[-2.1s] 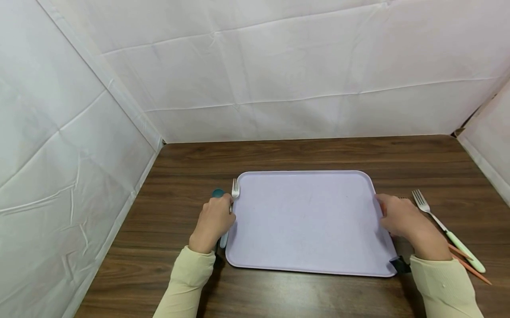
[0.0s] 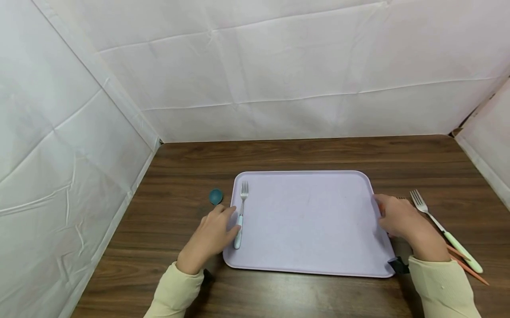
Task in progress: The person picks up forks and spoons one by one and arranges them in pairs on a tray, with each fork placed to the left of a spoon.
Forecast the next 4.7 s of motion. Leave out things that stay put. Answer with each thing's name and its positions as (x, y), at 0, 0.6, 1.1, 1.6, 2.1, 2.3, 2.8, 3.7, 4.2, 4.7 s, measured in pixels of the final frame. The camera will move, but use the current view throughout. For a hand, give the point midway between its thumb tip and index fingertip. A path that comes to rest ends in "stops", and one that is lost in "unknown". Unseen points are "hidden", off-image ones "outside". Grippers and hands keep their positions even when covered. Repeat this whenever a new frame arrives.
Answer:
dark teal spoon: (214, 218) (214, 218) (215, 218) (214, 218) (215, 218) (215, 217) (218, 215) (226, 214) (231, 213) (236, 215)
left hand: (240, 214) (226, 212) (223, 214) (222, 217) (219, 214) (220, 213) (222, 210) (231, 208) (236, 207) (242, 208)

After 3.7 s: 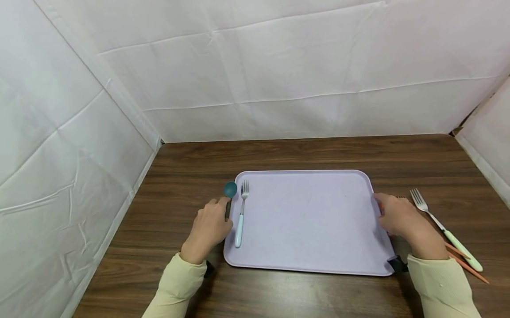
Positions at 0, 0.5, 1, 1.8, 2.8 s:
dark teal spoon: (226, 213) (232, 212) (236, 214) (245, 217) hidden
left hand: (231, 207) (237, 206) (242, 207) (249, 212) unknown

